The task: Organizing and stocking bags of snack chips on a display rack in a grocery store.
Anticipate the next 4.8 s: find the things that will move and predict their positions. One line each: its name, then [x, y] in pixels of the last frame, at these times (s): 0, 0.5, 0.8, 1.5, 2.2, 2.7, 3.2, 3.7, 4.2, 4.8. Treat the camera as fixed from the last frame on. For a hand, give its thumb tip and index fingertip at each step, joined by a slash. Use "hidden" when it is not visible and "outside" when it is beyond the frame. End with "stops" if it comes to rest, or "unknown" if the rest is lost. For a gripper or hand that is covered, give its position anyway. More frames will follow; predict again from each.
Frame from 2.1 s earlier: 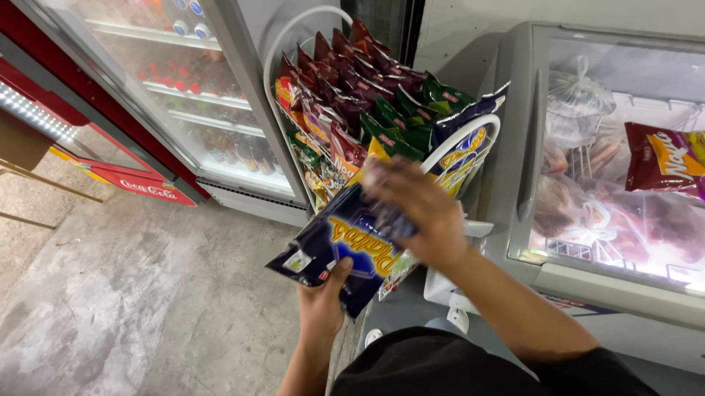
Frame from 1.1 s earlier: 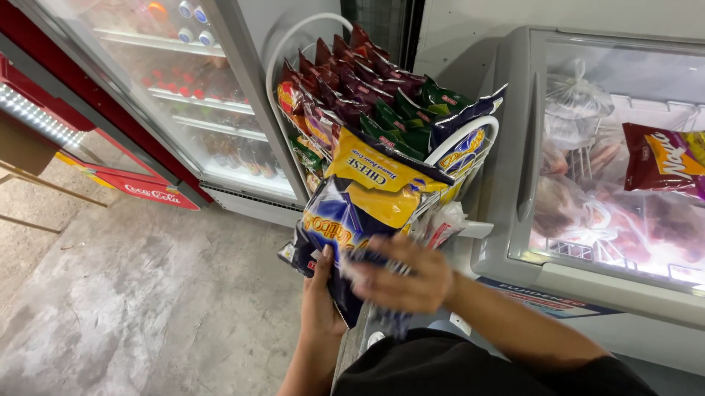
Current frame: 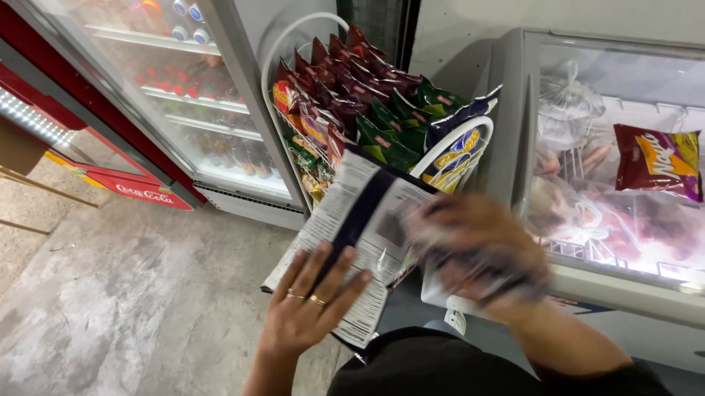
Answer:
navy and yellow Piattos chip bag: [350, 236] [370, 228] [363, 255] [361, 172] [389, 100] [369, 112] [373, 152] [383, 156] [385, 163] [389, 172]
navy patterned cloth: [474, 264] [364, 295] [416, 201] [531, 133] [478, 83] [445, 86] [426, 129] [423, 88] [411, 106] [424, 124]
left hand: [346, 288]/[353, 271] [348, 301]/[358, 296] [353, 305]/[379, 299] [332, 198]/[299, 138] [369, 179]/[327, 115] [352, 180]/[348, 161] [353, 186]/[350, 156] [366, 194]/[364, 176] [371, 195]/[371, 180] [380, 209]/[366, 198]
right hand: [455, 273]/[442, 235] [368, 298]/[342, 272] [416, 220]/[395, 187] [493, 167]/[493, 81] [431, 98]/[417, 74] [402, 111]/[383, 90] [401, 150]/[398, 134] [420, 123]/[387, 84] [411, 125]/[401, 106] [418, 134]/[412, 116]

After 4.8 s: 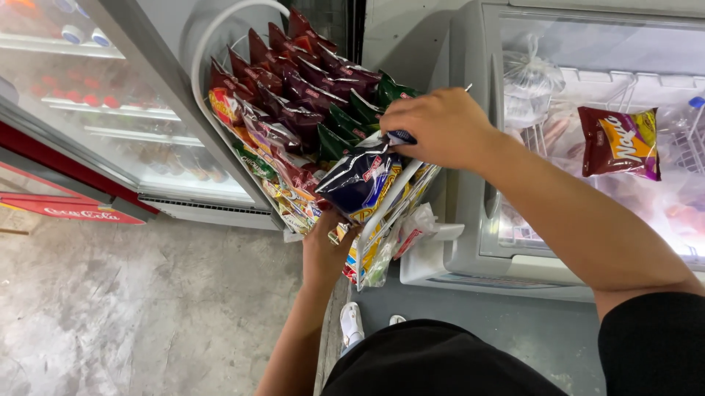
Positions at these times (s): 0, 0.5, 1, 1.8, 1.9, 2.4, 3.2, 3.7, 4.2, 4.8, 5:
navy and yellow Piattos chip bag: [363, 185] [366, 188] [368, 195] [371, 191] [370, 188] [375, 190] [393, 179] stops
navy patterned cloth: [401, 137] [454, 234] [437, 235] [431, 231] [430, 233] [429, 226] [440, 70] [407, 122] [546, 35] [609, 230] [590, 259]
left hand: [358, 229]/[341, 218] [361, 229]/[344, 216] [355, 233]/[347, 225] [362, 209]/[341, 184] [362, 206]/[343, 184] [357, 211]/[343, 186] [327, 182]/[283, 167] [329, 180]/[286, 165] [307, 192]/[265, 174] [536, 218]/[543, 203] [582, 145]/[557, 127]
right hand: [396, 150]/[387, 129] [433, 241]/[420, 187] [414, 234]/[410, 189] [410, 231]/[411, 208] [409, 230]/[408, 207] [409, 230]/[410, 203] [411, 60]/[425, 47] [381, 125]/[394, 125] outside [636, 237]/[613, 219] [606, 263]/[584, 249]

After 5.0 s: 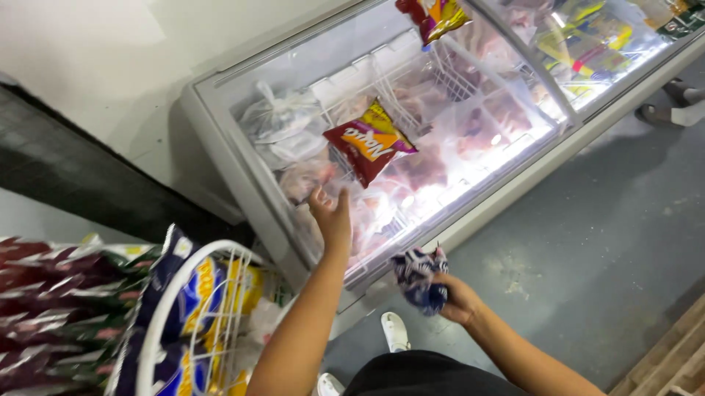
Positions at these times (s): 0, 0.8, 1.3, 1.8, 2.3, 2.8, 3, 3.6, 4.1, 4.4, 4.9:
navy patterned cloth: [421, 277] [451, 175] outside outside outside outside outside outside outside outside outside
maroon and yellow Nova chip bag: [370, 141] [345, 187] [210, 338] outside outside outside outside outside outside outside outside
left hand: [346, 193]/[320, 185] [339, 192]/[329, 181] outside/[226, 364] outside outside outside outside outside outside outside outside
right hand: [431, 278]/[415, 266] [464, 172]/[456, 162] outside outside outside outside outside outside outside outside outside

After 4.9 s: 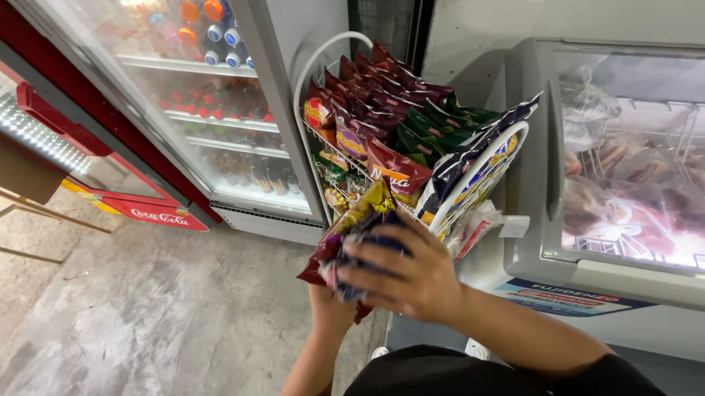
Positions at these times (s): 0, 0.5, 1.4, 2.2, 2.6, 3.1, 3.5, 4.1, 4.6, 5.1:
navy patterned cloth: [363, 255] [422, 261] [378, 246] [345, 274] [374, 214] [415, 224] [450, 269] [369, 271] [363, 254] [398, 210]
maroon and yellow Nova chip bag: [347, 242] [348, 259] [359, 280] [345, 240] [347, 269] [337, 263] [388, 263] [382, 248] [382, 225] [352, 242]
left hand: [357, 276]/[342, 253] [310, 260]/[319, 228] [366, 282]/[357, 252] [350, 275]/[340, 235] [351, 278]/[341, 239] [326, 293]/[326, 268] [345, 337]/[350, 253] [390, 280]/[376, 258] [379, 268]/[360, 241] [343, 242]/[334, 221]
right hand: [362, 294]/[340, 277] [407, 294]/[402, 263] [373, 269]/[360, 236] [359, 288]/[346, 253] [370, 227]/[369, 196] [411, 222]/[407, 210] [431, 250]/[423, 230] [380, 282]/[381, 229] [365, 273]/[361, 232] [392, 213]/[396, 194]

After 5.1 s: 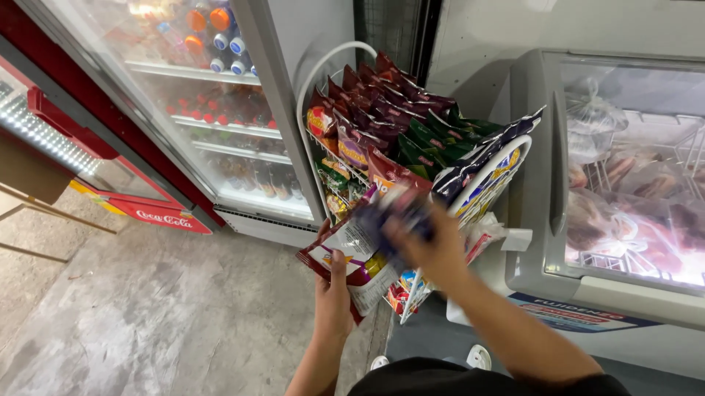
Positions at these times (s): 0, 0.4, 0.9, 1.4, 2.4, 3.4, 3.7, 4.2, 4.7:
navy patterned cloth: [399, 225] [393, 216] [401, 226] [429, 236] [360, 286] [378, 230] [344, 291] [395, 267] [408, 258]
maroon and yellow Nova chip bag: [352, 255] [344, 245] [344, 245] [343, 259] [362, 257] [332, 249] [323, 240] [339, 240] [320, 261]
left hand: [343, 255]/[335, 233] [322, 250]/[330, 231] [313, 253]/[334, 233] [295, 272]/[312, 239] [370, 292]/[360, 266] [325, 261]/[323, 245] [310, 261]/[310, 244] [299, 262]/[310, 237] [309, 267]/[311, 248]
right hand: [392, 229]/[397, 209] [382, 248]/[385, 214] [390, 256]/[390, 220] [423, 246]/[420, 227] [366, 301]/[351, 269] [365, 250]/[369, 216] [346, 297]/[338, 267] [379, 259]/[377, 231] [387, 276]/[402, 241]

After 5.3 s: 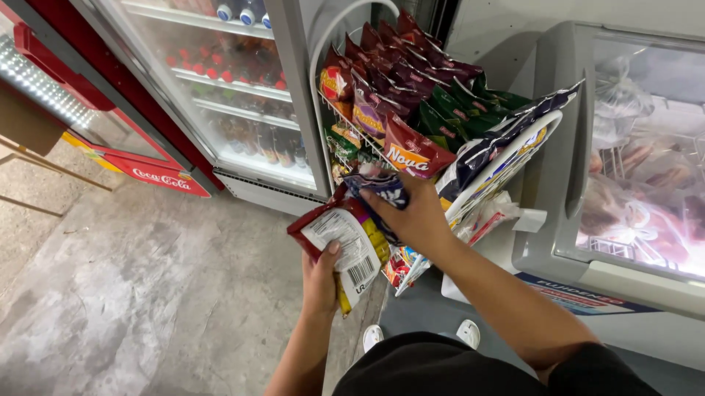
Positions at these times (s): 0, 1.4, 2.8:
navy patterned cloth: [380, 196] [442, 235] [389, 233]
maroon and yellow Nova chip bag: [344, 242] [367, 215] [348, 235]
left hand: [336, 247]/[331, 224] [322, 230]/[299, 206] [319, 241]/[344, 222]
right hand: [364, 207]/[368, 186] [411, 243]/[413, 219] [371, 259]/[370, 229]

